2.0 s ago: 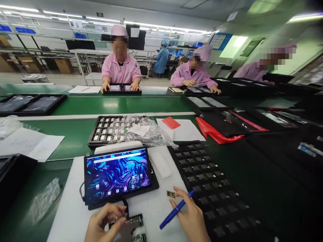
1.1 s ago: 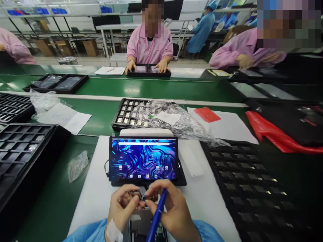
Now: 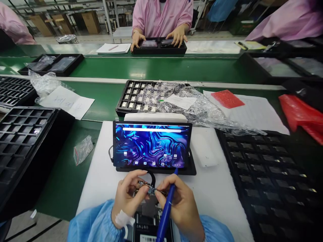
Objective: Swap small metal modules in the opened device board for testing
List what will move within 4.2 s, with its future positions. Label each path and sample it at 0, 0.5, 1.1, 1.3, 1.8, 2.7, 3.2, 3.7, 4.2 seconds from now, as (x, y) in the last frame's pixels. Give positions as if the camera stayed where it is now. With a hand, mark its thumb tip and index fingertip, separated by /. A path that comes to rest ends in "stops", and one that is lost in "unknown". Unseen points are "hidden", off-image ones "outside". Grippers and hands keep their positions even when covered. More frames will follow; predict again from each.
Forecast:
blue pen: (167, 208) (167, 209) (168, 208) (167, 207) (174, 205) (174, 199) (174, 202) (172, 202) (175, 201)
left hand: (148, 184)/(145, 173) (150, 185)/(148, 174) (147, 185)/(149, 177) (146, 187)/(149, 179) (151, 191)/(153, 191) (148, 197)/(147, 192) (150, 188)/(147, 186) (149, 187)/(147, 186) (151, 192)/(149, 189)
right hand: (156, 192)/(160, 192) (155, 192)/(160, 192) (155, 192)/(161, 192) (155, 192)/(161, 192) (152, 195)/(165, 202) (155, 204)/(159, 200) (156, 197)/(156, 195) (156, 195)/(157, 194) (153, 197)/(158, 198)

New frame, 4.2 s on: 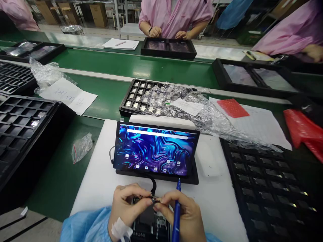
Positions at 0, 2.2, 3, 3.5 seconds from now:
blue pen: (177, 212) (197, 223) (192, 228) (192, 226)
small metal circuit module: (154, 200) (177, 203) (173, 206) (173, 205)
right hand: (154, 204)/(159, 207) (182, 207)/(188, 208) (177, 213)/(180, 217) (178, 213)/(178, 217)

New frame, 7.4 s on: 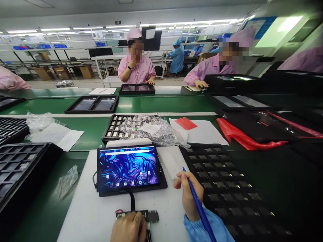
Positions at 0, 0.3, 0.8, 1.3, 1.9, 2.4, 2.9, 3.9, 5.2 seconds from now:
blue pen: (199, 204) (196, 206) (188, 213) (168, 226) (174, 231) (175, 233) (192, 239) outside outside
small metal circuit module: (153, 216) (153, 216) (153, 216) (156, 216) (150, 234) (149, 237) (153, 235) (158, 231) (157, 231)
black and yellow memory card: hidden hidden hidden hidden hidden (154, 235) (172, 214) (171, 211) (171, 211)
left hand: (136, 219)/(139, 226) (139, 220)/(142, 224) (139, 222)/(145, 225) (138, 228)/(144, 229) (147, 234)/(147, 236) (147, 237)/(147, 239) unknown
right hand: (182, 175)/(177, 178) (181, 176)/(175, 180) (170, 188)/(166, 190) (160, 219)/(152, 214) (156, 228)/(165, 238) (153, 234)/outside (177, 215)/(185, 224) (168, 215)/(172, 231) (183, 234)/(175, 222)

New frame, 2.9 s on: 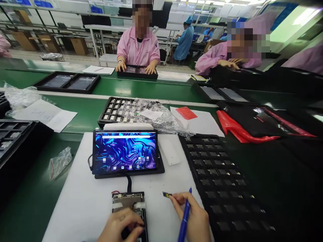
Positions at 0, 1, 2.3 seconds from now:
blue pen: (185, 216) (182, 220) (184, 227)
right hand: (172, 196)/(178, 204) (164, 196)/(167, 209) (178, 213)/(170, 202)

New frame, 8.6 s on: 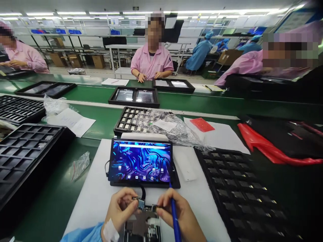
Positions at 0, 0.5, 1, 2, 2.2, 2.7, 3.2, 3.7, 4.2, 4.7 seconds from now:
blue pen: (175, 214) (167, 214) (167, 214) (165, 213) (165, 213) (163, 213) (167, 212) (167, 215) (183, 233) (179, 234)
small metal circuit module: (140, 203) (141, 206) (142, 206) (143, 205) (144, 205) (144, 205) (145, 207) (148, 208) (165, 216) (164, 214)
black and yellow memory card: (155, 207) (148, 209) (149, 208) (151, 205) (151, 204) (150, 205) (151, 207) hidden hidden hidden
left hand: (140, 201)/(137, 200) (141, 202)/(137, 202) (141, 202)/(137, 202) (142, 202)/(139, 201) (142, 202)/(140, 202) (144, 203)/(141, 203) (142, 204)/(140, 203) (148, 212)/(144, 209) (152, 228)/(156, 225) (152, 221)/(157, 222)
right hand: (156, 211)/(166, 209) (147, 212)/(158, 207) (149, 212)/(159, 207) (149, 207)/(158, 208) (147, 207)/(159, 206) (146, 207)/(156, 208) (150, 207)/(157, 208) (149, 211)/(156, 209) (170, 220)/(175, 228) (168, 219)/(171, 222)

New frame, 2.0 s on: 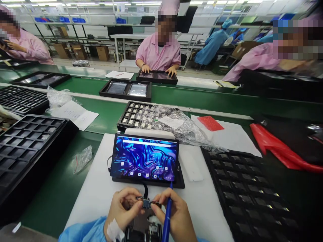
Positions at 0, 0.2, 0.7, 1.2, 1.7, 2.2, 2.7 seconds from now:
blue pen: (168, 212) (168, 212) (166, 212) (170, 212) (170, 215) (185, 233) (181, 234)
small metal circuit module: (145, 203) (146, 203) (147, 204) (147, 205) (150, 207) (167, 215) (166, 213)
left hand: (144, 201)/(141, 199) (145, 201)/(142, 199) (146, 202)/(143, 201) (145, 203)/(142, 201) (150, 211)/(146, 208) (154, 227)/(158, 224) (153, 220)/(159, 221)
right hand: (151, 205)/(160, 207) (149, 205)/(161, 206) (148, 205)/(158, 207) (152, 205)/(160, 207) (151, 209)/(159, 208) (172, 219)/(177, 227) (170, 218)/(173, 222)

